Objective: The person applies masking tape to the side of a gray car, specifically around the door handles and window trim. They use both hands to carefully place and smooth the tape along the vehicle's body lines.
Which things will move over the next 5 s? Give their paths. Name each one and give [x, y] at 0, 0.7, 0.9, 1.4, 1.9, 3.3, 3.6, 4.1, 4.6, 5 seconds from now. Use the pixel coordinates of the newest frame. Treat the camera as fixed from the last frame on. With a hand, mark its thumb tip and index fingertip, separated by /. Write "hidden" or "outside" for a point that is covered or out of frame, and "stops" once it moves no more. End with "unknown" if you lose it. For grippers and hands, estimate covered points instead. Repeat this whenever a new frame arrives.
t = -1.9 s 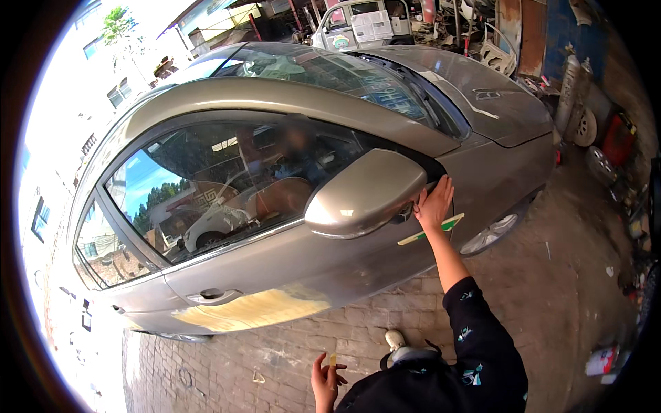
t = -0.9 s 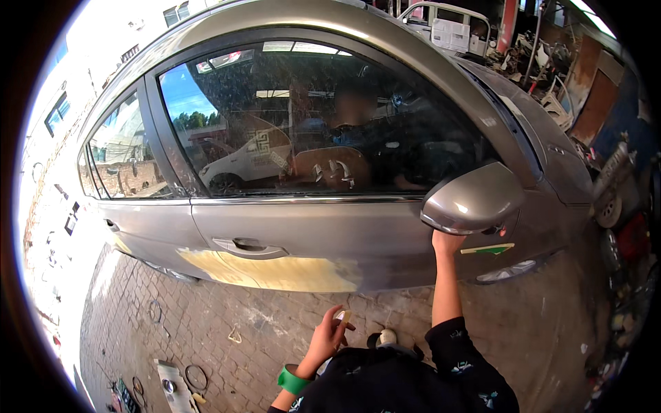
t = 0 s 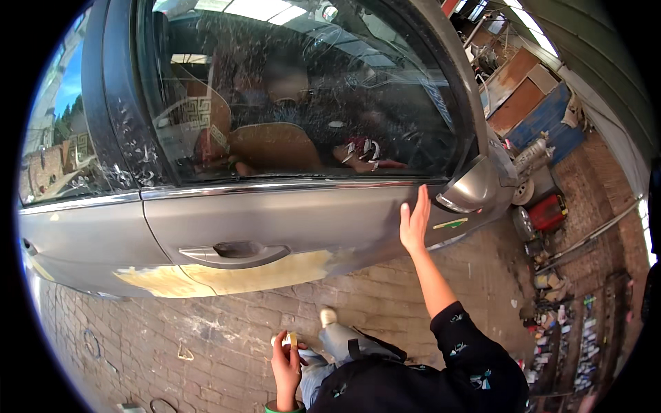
roll of cream masking tape: [290, 342] [293, 348] [295, 341] [294, 328] [283, 333] [276, 331] [224, 348] [153, 361] [110, 341] [90, 327]
left hand: [294, 347]/[286, 333] [293, 350]/[286, 342] [295, 342]/[290, 334] [294, 330]/[293, 322] [285, 338]/[279, 326] [290, 332]/[276, 317] [240, 353]/[223, 337] [166, 364]/[152, 351] [120, 341]/[106, 329] [97, 329]/[86, 318]
right hand: [400, 207]/[418, 188] [434, 187]/[449, 187] [423, 191]/[442, 189] [380, 192]/[411, 188] [344, 264]/[329, 221] [279, 257]/[247, 211] [204, 262]/[174, 213] [156, 248]/[138, 227] [102, 265]/[80, 219] [64, 258]/[48, 219]

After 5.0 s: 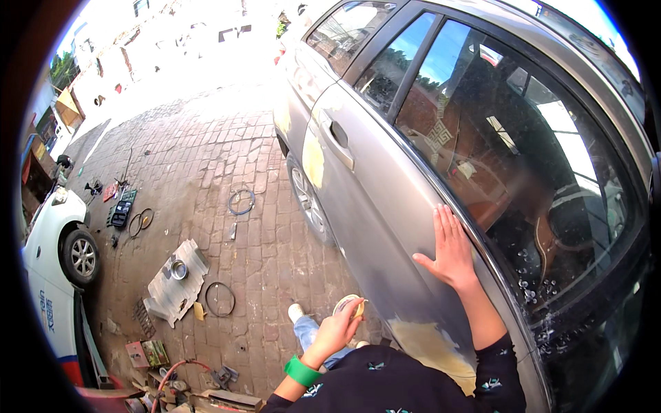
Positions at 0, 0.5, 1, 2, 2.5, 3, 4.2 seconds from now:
roll of cream masking tape: [350, 307] [246, 255] [244, 205] [277, 157] [278, 158] [281, 166] [288, 156]
left hand: [358, 320]/[358, 300] [254, 265]/[252, 247] [244, 211]/[244, 196] [275, 164]/[282, 154] [274, 163]/[283, 155] [276, 172]/[286, 166] [286, 164]/[296, 153]
right hand: [415, 255]/[439, 209] [353, 152]/[370, 117] [296, 124]/[303, 104] [321, 127]/[343, 98] [313, 115]/[318, 108] [339, 127]/[348, 118] [347, 129]/[353, 120]

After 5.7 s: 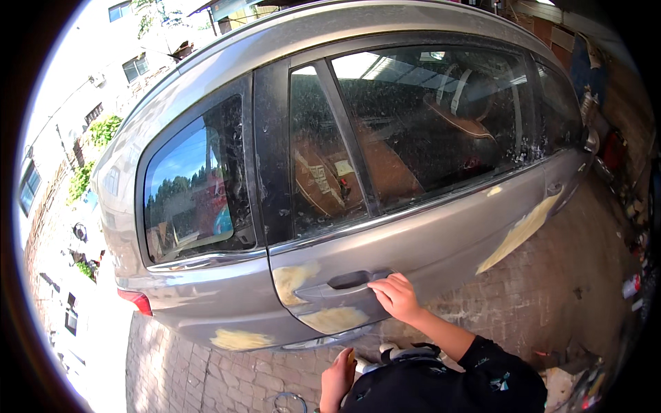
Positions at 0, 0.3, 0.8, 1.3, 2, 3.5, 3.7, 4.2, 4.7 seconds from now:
roll of cream masking tape: [348, 359] [347, 369] [338, 376] [328, 376] [326, 366] [325, 367] [323, 367] [320, 366] [331, 360]
left hand: [356, 364]/[349, 351] [359, 374]/[350, 362] [349, 382]/[340, 372] [344, 371]/[335, 361] [340, 371]/[323, 358] [335, 369]/[317, 357] [334, 369]/[317, 356] [332, 367]/[317, 356] [345, 359]/[332, 349]
right hand: [374, 291]/[372, 287] [357, 288]/[357, 277] [322, 281]/[305, 253] [301, 284]/[279, 264] [309, 246]/[312, 222] [316, 239]/[313, 231] [313, 241]/[310, 236] [327, 262]/[312, 239] [351, 271]/[328, 238]

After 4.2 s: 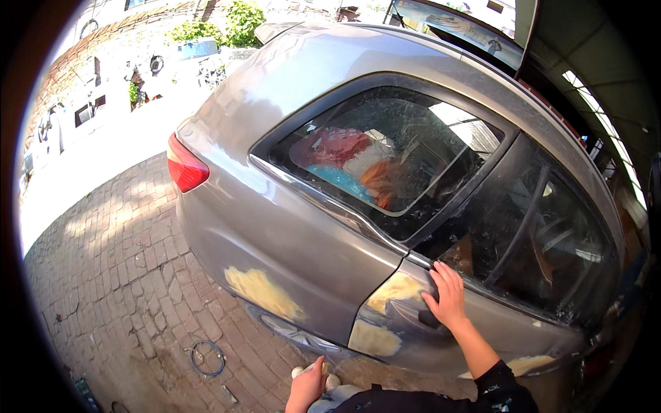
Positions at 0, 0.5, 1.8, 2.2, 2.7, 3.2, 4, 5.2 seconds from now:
roll of cream masking tape: [318, 369] [330, 369] [452, 404] [481, 408] [509, 397] outside hidden hidden
left hand: [329, 377]/[322, 359] [345, 377]/[340, 361] [449, 412]/[457, 399] outside/[485, 403] [507, 401]/[514, 396] outside unknown
right hand: [422, 294]/[434, 270] [424, 312]/[439, 277] [467, 408]/[470, 404] [492, 409]/[495, 405] [514, 399]/[513, 400] outside unknown

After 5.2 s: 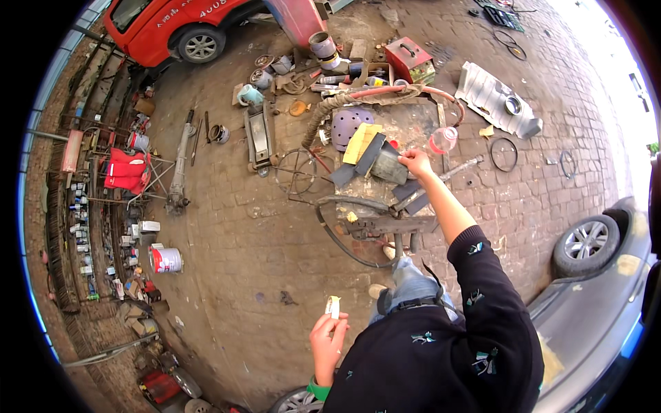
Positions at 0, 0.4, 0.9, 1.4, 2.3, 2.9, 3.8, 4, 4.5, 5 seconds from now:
roll of cream masking tape: [333, 308] [331, 312] [329, 315] [335, 307] [345, 306] [499, 273] [600, 246] [602, 245] [592, 223] [552, 188]
gray sandpaper sheet with yellow back: [362, 142] [362, 142] [362, 142] [366, 138] [402, 138] [513, 324] [597, 279] [598, 278] [589, 251] [562, 224]
clear plastic bottle with red label: [443, 139] [449, 139] [455, 186] [489, 212] stops
left hand: [344, 321]/[344, 323] [343, 324]/[344, 326] [341, 327]/[343, 328] [345, 320]/[346, 322] [349, 318]/[354, 320] [496, 305]/[501, 289] [599, 257]/[591, 254] [600, 257]/[593, 255] [592, 231]/[586, 234] [558, 191]/[550, 198]
right hand: [396, 160]/[399, 159] [394, 153]/[397, 142] [345, 185]/[341, 180] [373, 158]/[368, 141] [400, 165]/[405, 159] [507, 334]/[528, 315] [598, 266]/[602, 259] [598, 263]/[601, 260] [590, 243]/[596, 242] [558, 219]/[566, 206]

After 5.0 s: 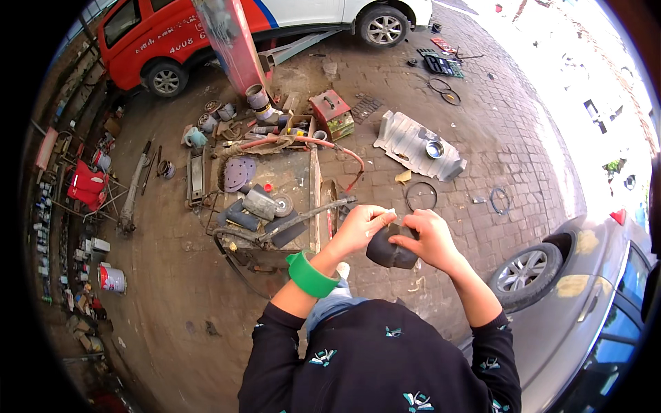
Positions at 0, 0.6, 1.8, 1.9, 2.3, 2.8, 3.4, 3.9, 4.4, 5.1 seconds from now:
roll of cream masking tape: [389, 214] [276, 209] [439, 224] [468, 230] [543, 251] [590, 252] [603, 266] [616, 260] stops
gray sandpaper sheet with yellow back: [391, 248] [310, 227] hidden hidden hidden hidden hidden hidden hidden hidden
small torn piece of sandpaper: hidden hidden [432, 240] [471, 249] [538, 265] [587, 280] [601, 276] [601, 308] stops
left hand: [394, 215]/[391, 224] [286, 211]/[288, 218] [442, 227]/[441, 233] [470, 239]/[465, 248] [539, 260]/[532, 263] [585, 264]/[584, 265] [599, 272]/[601, 271] [611, 281]/[613, 282] stops
right hand: [392, 243]/[407, 230] [311, 218]/[315, 217] [443, 242]/[447, 237] [473, 254]/[474, 251] [543, 277]/[551, 273] [586, 279]/[587, 280] [602, 272]/[603, 275] [597, 311]/[604, 308] [595, 313]/[601, 314] [595, 313]/[600, 313]

